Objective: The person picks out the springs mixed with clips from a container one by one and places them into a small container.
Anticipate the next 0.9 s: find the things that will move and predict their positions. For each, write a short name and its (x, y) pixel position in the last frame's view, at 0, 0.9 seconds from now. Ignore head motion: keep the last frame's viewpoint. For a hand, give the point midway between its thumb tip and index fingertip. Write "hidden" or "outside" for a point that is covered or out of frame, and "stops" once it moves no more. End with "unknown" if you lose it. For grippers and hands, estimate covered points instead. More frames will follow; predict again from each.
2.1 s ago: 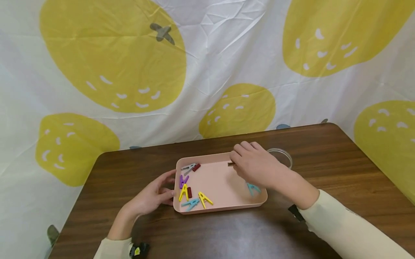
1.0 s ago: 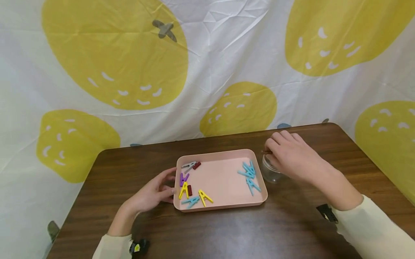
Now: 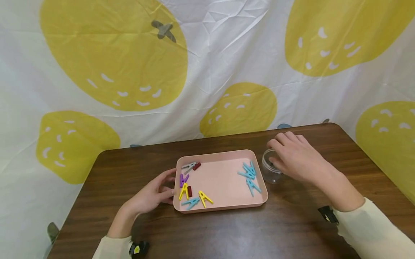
right hand: (268, 153) (222, 160)

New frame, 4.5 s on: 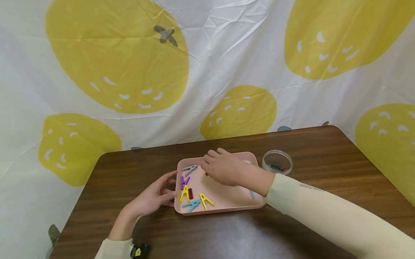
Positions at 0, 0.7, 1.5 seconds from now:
dark red coil spring: (207, 173) (219, 171) (256, 157)
right hand: (207, 168) (222, 166) (258, 158)

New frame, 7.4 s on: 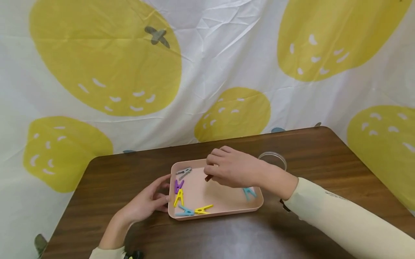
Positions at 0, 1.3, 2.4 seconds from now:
dark red coil spring: (208, 178) (253, 155) hidden
right hand: (214, 174) (255, 156) (269, 158)

